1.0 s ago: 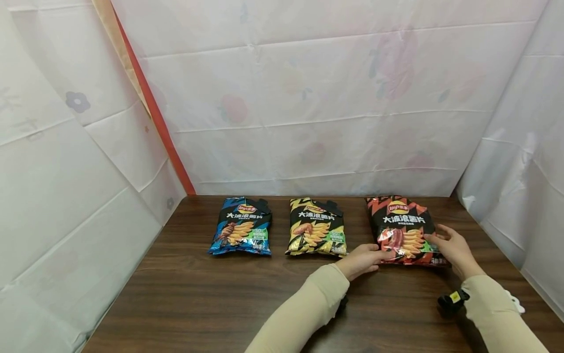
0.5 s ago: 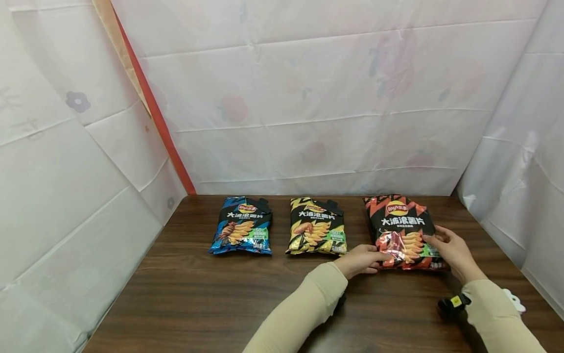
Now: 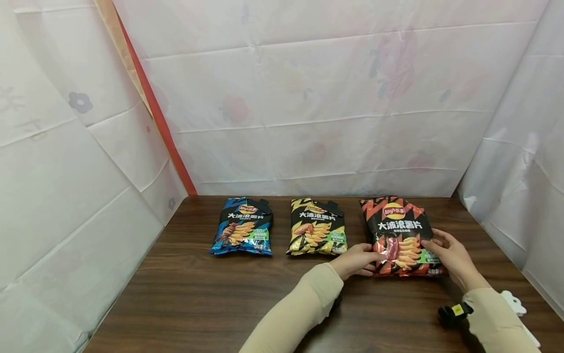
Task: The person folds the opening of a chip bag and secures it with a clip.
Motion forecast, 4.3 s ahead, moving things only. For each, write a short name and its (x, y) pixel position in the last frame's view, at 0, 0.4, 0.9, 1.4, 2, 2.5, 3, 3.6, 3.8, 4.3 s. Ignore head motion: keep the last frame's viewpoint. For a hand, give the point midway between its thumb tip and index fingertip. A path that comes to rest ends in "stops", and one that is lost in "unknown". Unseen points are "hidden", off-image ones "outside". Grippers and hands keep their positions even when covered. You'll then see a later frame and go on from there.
red and black chip bag: (400, 235) (399, 237) (396, 240) (393, 243) (384, 246) (376, 248) (364, 251) (348, 252) (342, 253) (331, 253)
left hand: (373, 253) (370, 251) (366, 251) (360, 251) (351, 252) (343, 254) (333, 253) (317, 253) (311, 254) (300, 258)
right hand: (424, 234) (421, 235) (414, 236) (412, 242) (404, 240) (396, 241) (384, 242) (369, 244) (362, 245) (351, 247)

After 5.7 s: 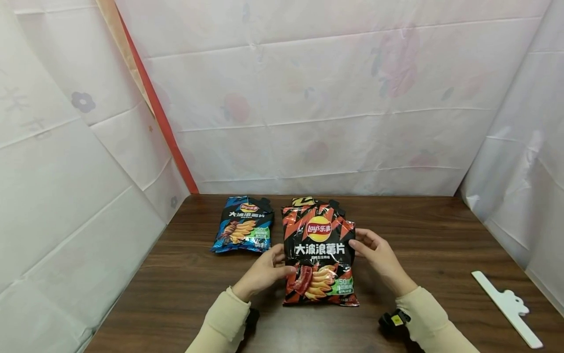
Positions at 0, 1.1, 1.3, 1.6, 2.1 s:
left hand: (288, 258) (285, 258) (282, 253) (269, 226) (285, 196)

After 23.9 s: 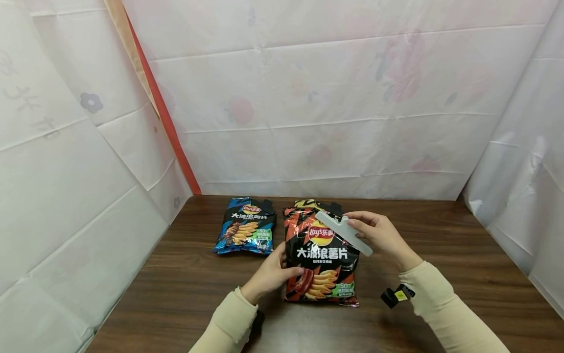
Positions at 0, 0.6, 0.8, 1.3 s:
right hand: (340, 219) (345, 222) (349, 225) (348, 244)

